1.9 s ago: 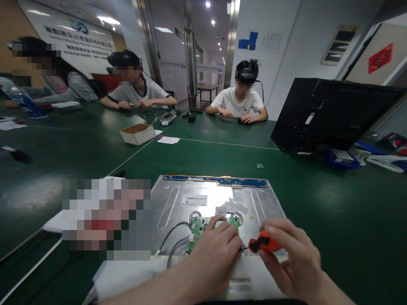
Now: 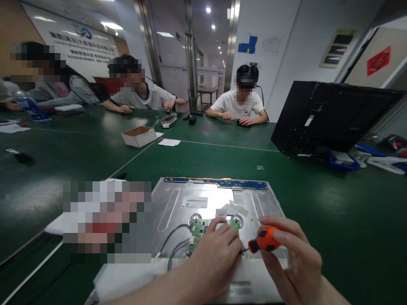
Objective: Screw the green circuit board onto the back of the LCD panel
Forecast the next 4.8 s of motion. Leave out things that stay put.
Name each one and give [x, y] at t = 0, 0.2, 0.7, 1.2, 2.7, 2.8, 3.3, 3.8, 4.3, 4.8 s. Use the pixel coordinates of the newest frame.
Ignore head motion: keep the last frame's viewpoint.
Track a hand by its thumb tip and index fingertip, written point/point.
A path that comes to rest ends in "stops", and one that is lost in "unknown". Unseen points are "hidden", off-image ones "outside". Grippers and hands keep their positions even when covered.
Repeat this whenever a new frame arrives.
orange and black screwdriver: [263, 241] [262, 244] [261, 243] [270, 247] [267, 248] [260, 243] [269, 245] [271, 245] [261, 235] [261, 240]
right hand: [267, 252]/[273, 240] [266, 256]/[272, 244] [267, 253]/[267, 240] [261, 250]/[287, 241] [262, 251]/[272, 242] [265, 249]/[262, 240] [262, 249]/[281, 237] [261, 250]/[281, 236] [267, 244]/[273, 227] [270, 248]/[269, 237]

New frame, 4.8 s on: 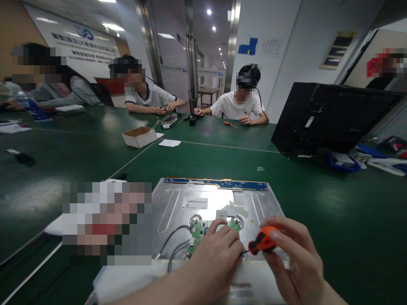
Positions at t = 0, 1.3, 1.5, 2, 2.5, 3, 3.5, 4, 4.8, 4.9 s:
orange and black screwdriver: [261, 241] [263, 240] [264, 239] [263, 241] [270, 245] [272, 249] [263, 243] [262, 243] [266, 246] [267, 246]
right hand: [270, 250]/[269, 239] [269, 247]/[268, 234] [270, 247]/[275, 231] [270, 250]/[275, 234] [267, 248]/[284, 235] [268, 249]/[289, 240] [270, 251]/[275, 237] [269, 250]/[271, 235] [268, 250]/[279, 236] [268, 250]/[279, 236]

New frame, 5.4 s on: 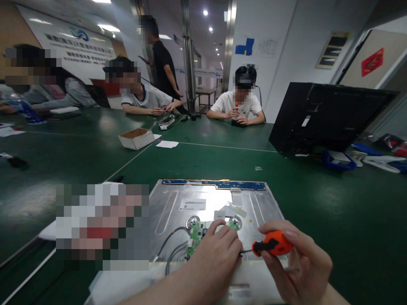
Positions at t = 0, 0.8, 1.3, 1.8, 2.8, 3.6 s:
orange and black screwdriver: [268, 245] [268, 246] [263, 245] [259, 244] [295, 231] hidden
right hand: [270, 249]/[284, 233] [267, 253]/[283, 235] [262, 250]/[276, 235] [266, 250]/[264, 234] [304, 235]/[316, 205] unknown

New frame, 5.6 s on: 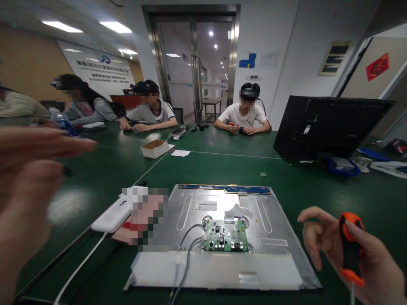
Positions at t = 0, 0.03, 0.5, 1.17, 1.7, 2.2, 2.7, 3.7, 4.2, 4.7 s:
orange and black screwdriver: [351, 256] [348, 254] [307, 246] [298, 252] [296, 231] [257, 201] [251, 214] [226, 199] [257, 219] [260, 241]
LCD panel with green circuit board: [224, 234] [224, 234] [224, 234] [224, 232] [228, 227] stops
right hand: [346, 220]/[304, 224] [343, 218]/[304, 225] [297, 214]/[283, 240] [292, 225]/[279, 248] [292, 204]/[283, 224] [249, 203]/[254, 208] [248, 216]/[248, 218] [221, 205]/[223, 199] [249, 223]/[253, 227] [254, 244]/[252, 248]

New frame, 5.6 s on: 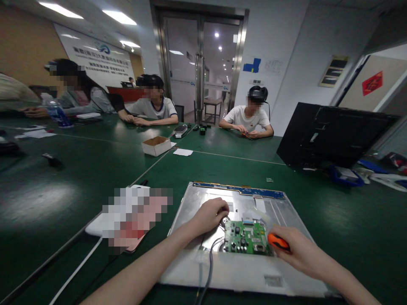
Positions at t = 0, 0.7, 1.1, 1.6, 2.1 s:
orange and black screwdriver: [279, 243] [299, 256] [335, 254] [370, 243] [353, 227]
LCD panel with green circuit board: [241, 234] [260, 240] [293, 241] [326, 236] [324, 236]
left hand: [226, 213]/[227, 216] [243, 217]/[245, 221] [272, 218]/[274, 222] [308, 218]/[312, 214] [291, 246]/[277, 219]
right hand: [272, 246]/[274, 252] [293, 257]/[287, 258] [327, 254]/[322, 252] [362, 241]/[358, 241] [337, 224]/[337, 226]

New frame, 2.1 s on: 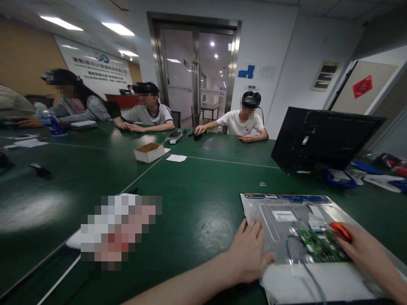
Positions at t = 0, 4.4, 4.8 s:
orange and black screwdriver: [342, 232] [336, 222] [318, 221]
LCD panel with green circuit board: [312, 243] [350, 224] [364, 226]
left hand: [277, 255]/[265, 226] [342, 288]/[330, 256] [327, 283]/[314, 268]
right hand: [326, 230]/[327, 231] [330, 225]/[330, 227] [311, 218]/[322, 230]

